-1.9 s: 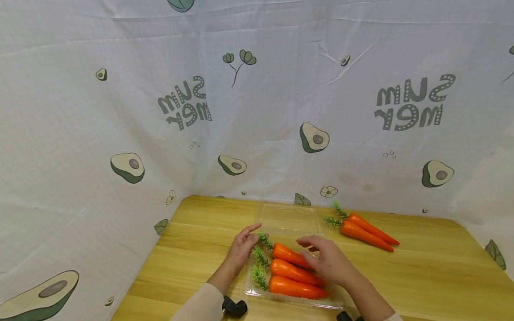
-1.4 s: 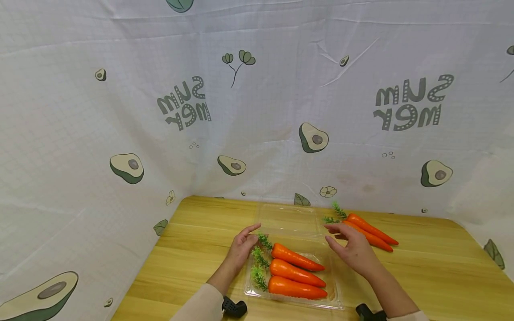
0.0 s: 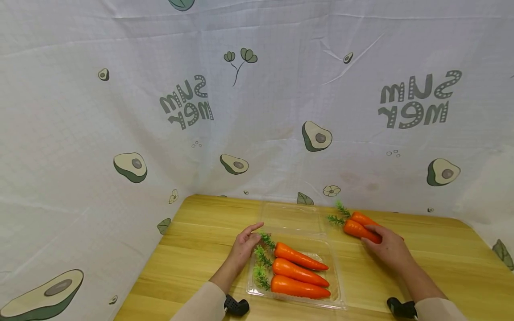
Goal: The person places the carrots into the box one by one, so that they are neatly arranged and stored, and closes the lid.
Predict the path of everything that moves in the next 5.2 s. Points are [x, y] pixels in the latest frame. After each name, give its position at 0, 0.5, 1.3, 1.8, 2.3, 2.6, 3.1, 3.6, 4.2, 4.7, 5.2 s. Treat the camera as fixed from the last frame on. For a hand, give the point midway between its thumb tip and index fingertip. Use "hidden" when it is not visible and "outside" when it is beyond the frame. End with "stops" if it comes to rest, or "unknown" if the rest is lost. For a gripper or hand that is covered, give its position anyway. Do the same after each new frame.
orange toy carrot: [363, 233] [362, 234] [368, 229] [362, 227] [351, 227] [346, 228] [335, 232] [328, 237] [315, 251] [300, 265] [296, 273]
right hand: [374, 234] [375, 237] [383, 232] [377, 232] [365, 232] [358, 233] [348, 237] [340, 242] [325, 257] [309, 271] [303, 277]

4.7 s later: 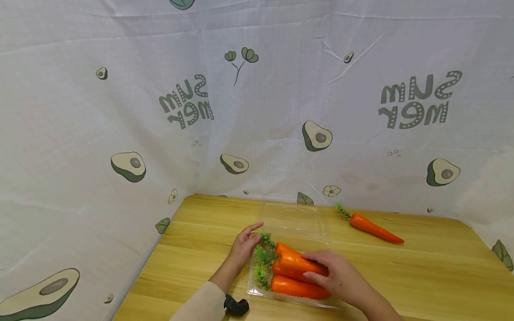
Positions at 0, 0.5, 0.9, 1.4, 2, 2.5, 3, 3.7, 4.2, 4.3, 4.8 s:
orange toy carrot: [302, 264] [298, 271] stops
right hand: [311, 270] [305, 276] [305, 279] [305, 278] [315, 267] [332, 253] [347, 240] [374, 227] [382, 228] stops

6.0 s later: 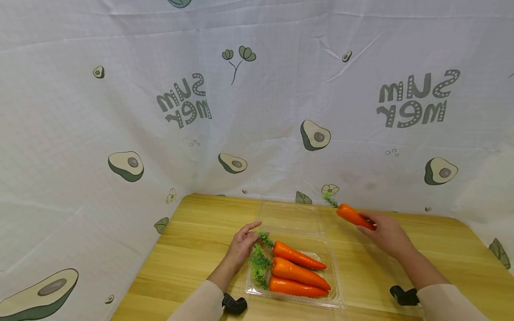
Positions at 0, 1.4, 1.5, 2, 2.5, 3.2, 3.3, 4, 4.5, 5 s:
orange toy carrot: [357, 218] [322, 230] [319, 232] [306, 246] [299, 253] stops
right hand: [369, 225] [336, 237] [333, 239] [318, 253] [310, 260] [305, 260] [305, 260] [334, 235] [341, 232] [339, 236]

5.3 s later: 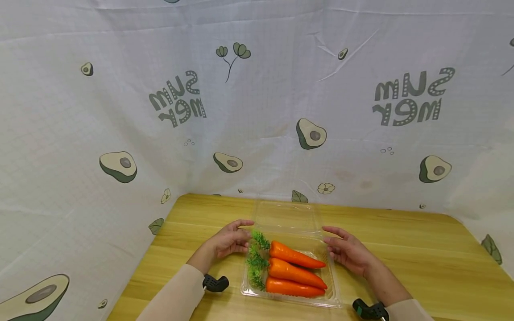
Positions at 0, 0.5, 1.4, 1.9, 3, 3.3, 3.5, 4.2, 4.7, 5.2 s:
orange toy carrot: [293, 273] [293, 273] [293, 259] [293, 259] [293, 259] [293, 259] [293, 259] [294, 267] [294, 267] [295, 250]
orange toy carrot: [294, 256] [294, 256] [294, 243] [294, 243] [294, 243] [294, 243] [294, 243] [295, 250] [295, 250] [295, 235]
clear plastic box with hinged lid: [289, 260] [290, 258] [291, 246] [290, 246] [291, 249] [291, 249] [292, 250] [291, 257] [291, 257] [292, 242]
left hand: [262, 231] [262, 229] [264, 219] [264, 220] [262, 221] [262, 219] [263, 221] [258, 234] [256, 252] [257, 241]
right hand: [335, 236] [336, 234] [334, 223] [335, 223] [336, 227] [337, 227] [337, 226] [348, 246] [346, 268] [345, 258]

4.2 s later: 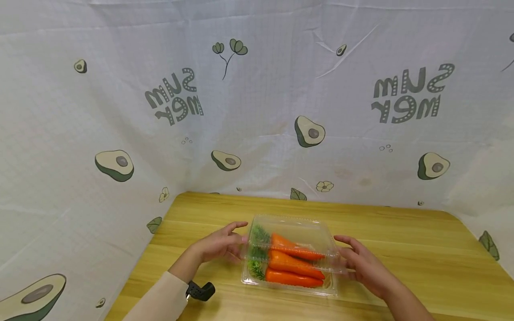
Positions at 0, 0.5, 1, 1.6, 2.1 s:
orange toy carrot: [292, 265] [292, 265] [293, 248] [294, 241] [293, 242]
orange toy carrot: [293, 248] [293, 249] [293, 234] [295, 228] [294, 228]
clear plastic box with hinged lid: [289, 255] [289, 256] [290, 241] [291, 234] [291, 235]
left hand: [256, 233] [254, 251] [256, 240] [260, 246] [261, 246]
right hand: [346, 245] [344, 266] [343, 256] [340, 255] [338, 257]

